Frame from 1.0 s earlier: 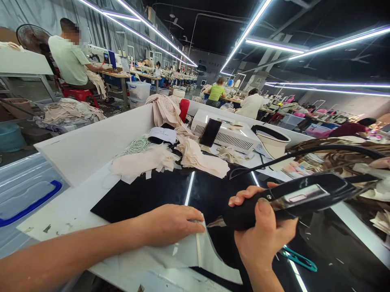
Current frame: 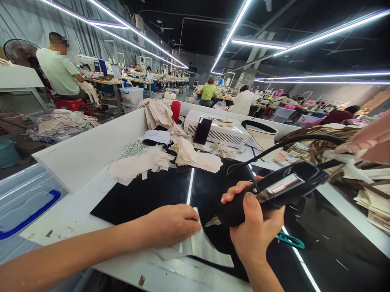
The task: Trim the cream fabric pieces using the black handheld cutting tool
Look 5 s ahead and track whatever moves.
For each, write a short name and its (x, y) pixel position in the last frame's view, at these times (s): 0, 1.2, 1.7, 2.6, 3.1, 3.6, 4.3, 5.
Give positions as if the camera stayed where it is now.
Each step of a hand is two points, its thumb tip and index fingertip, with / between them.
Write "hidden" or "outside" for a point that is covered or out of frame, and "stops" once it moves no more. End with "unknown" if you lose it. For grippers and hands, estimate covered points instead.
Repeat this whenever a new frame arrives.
black handheld cutting tool: (273, 193) (280, 196) (327, 232) (332, 240) (293, 208) (274, 201) (293, 213) (303, 223)
cream fabric piece: (196, 243) (194, 244) (192, 241) (188, 239) (186, 238) stops
left hand: (197, 231)/(197, 234) (196, 232)/(198, 232) (203, 242)/(207, 243) (193, 244)/(201, 249) stops
right hand: (242, 188)/(258, 180) (244, 192)/(260, 184) (274, 221)/(287, 207) (275, 228)/(291, 214) (255, 204)/(269, 193) (240, 198)/(254, 189) (255, 207)/(268, 196) (264, 218)/(278, 204)

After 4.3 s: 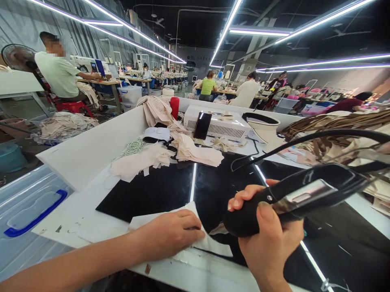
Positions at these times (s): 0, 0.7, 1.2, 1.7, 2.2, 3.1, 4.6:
black handheld cutting tool: (291, 200) (302, 209) (307, 210) (298, 208) (293, 202) (304, 179) (301, 172)
cream fabric piece: (189, 230) (189, 227) (189, 227) (189, 227) (189, 227) (186, 229) (198, 222)
left hand: (198, 239)/(204, 240) (196, 238)/(205, 239) (195, 237)/(204, 242) (196, 238)/(203, 243) (196, 238)/(204, 243) (193, 210)/(198, 212) (209, 194)/(197, 200)
right hand: (254, 196)/(267, 185) (263, 206)/(277, 192) (262, 204)/(277, 191) (257, 204)/(270, 192) (251, 200)/(266, 188) (269, 194)/(288, 178) (207, 197)/(199, 192)

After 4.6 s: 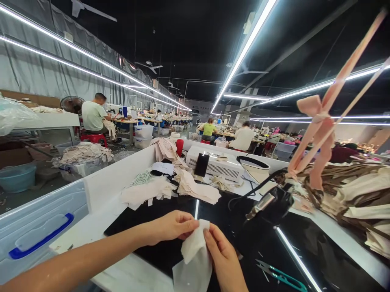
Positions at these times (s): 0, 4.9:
cream fabric piece: (194, 255) (179, 238)
left hand: (204, 223)/(195, 232) (193, 232)/(182, 232)
right hand: (203, 228)/(197, 226) (190, 244)/(187, 247)

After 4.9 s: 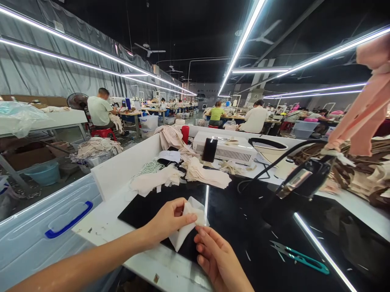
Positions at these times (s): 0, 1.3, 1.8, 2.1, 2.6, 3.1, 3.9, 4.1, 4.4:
cream fabric piece: (188, 222) (185, 230) (186, 241) (186, 250) (190, 253) (192, 253) (195, 252) (195, 254) (201, 252)
left hand: (202, 217)/(191, 216) (195, 214)/(185, 217) (185, 214)/(178, 209) (199, 234)/(205, 216) (201, 237)/(191, 234) (203, 236)/(189, 235) (200, 234)/(190, 234) (202, 240)/(191, 238) (201, 223)/(194, 216)
right hand: (200, 228)/(197, 230) (196, 237)/(199, 245) (197, 233)/(200, 241) (196, 232)/(198, 239) (203, 231)/(202, 233) (199, 232)/(200, 239) (209, 224)/(208, 230) (205, 227)/(204, 232) (213, 223)/(218, 240)

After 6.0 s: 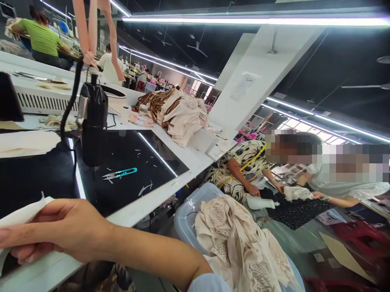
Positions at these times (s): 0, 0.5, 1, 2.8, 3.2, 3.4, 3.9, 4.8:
black handheld cutting tool: (94, 122) (94, 122) (94, 122) (95, 128) (59, 126) outside hidden hidden
cream fabric piece: hidden (10, 209) outside outside outside outside outside outside

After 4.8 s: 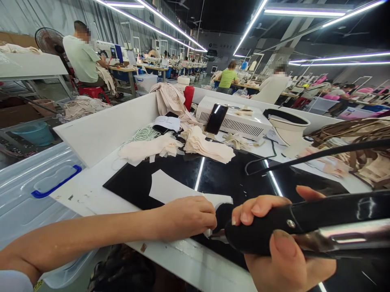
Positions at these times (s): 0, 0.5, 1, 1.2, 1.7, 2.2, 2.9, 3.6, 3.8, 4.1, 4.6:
black handheld cutting tool: (312, 227) (312, 228) (312, 229) (314, 229) (314, 224) (313, 223) (313, 221) (314, 220) (316, 228) (366, 214) (330, 201)
cream fabric piece: (186, 195) (186, 195) (185, 195) (185, 195) (184, 197) (184, 197) (186, 197) (185, 197) (186, 198) (182, 208) (177, 209)
left hand: (209, 226)/(210, 232) (206, 237)/(211, 237) (204, 238)/(209, 237) (204, 238)/(209, 237) (203, 239)/(207, 239) (203, 240)/(207, 240) (204, 240)/(206, 241) (204, 240)/(208, 240) (202, 243)/(207, 239) (198, 254)/(206, 248) (222, 238)/(228, 230)
right hand: (274, 218)/(303, 189) (276, 219)/(302, 191) (276, 219)/(305, 190) (275, 219)/(304, 190) (277, 217)/(305, 187) (277, 218)/(302, 187) (270, 212)/(297, 186) (266, 211)/(297, 186) (269, 220)/(295, 192) (307, 198)/(345, 182) (294, 190)/(324, 178)

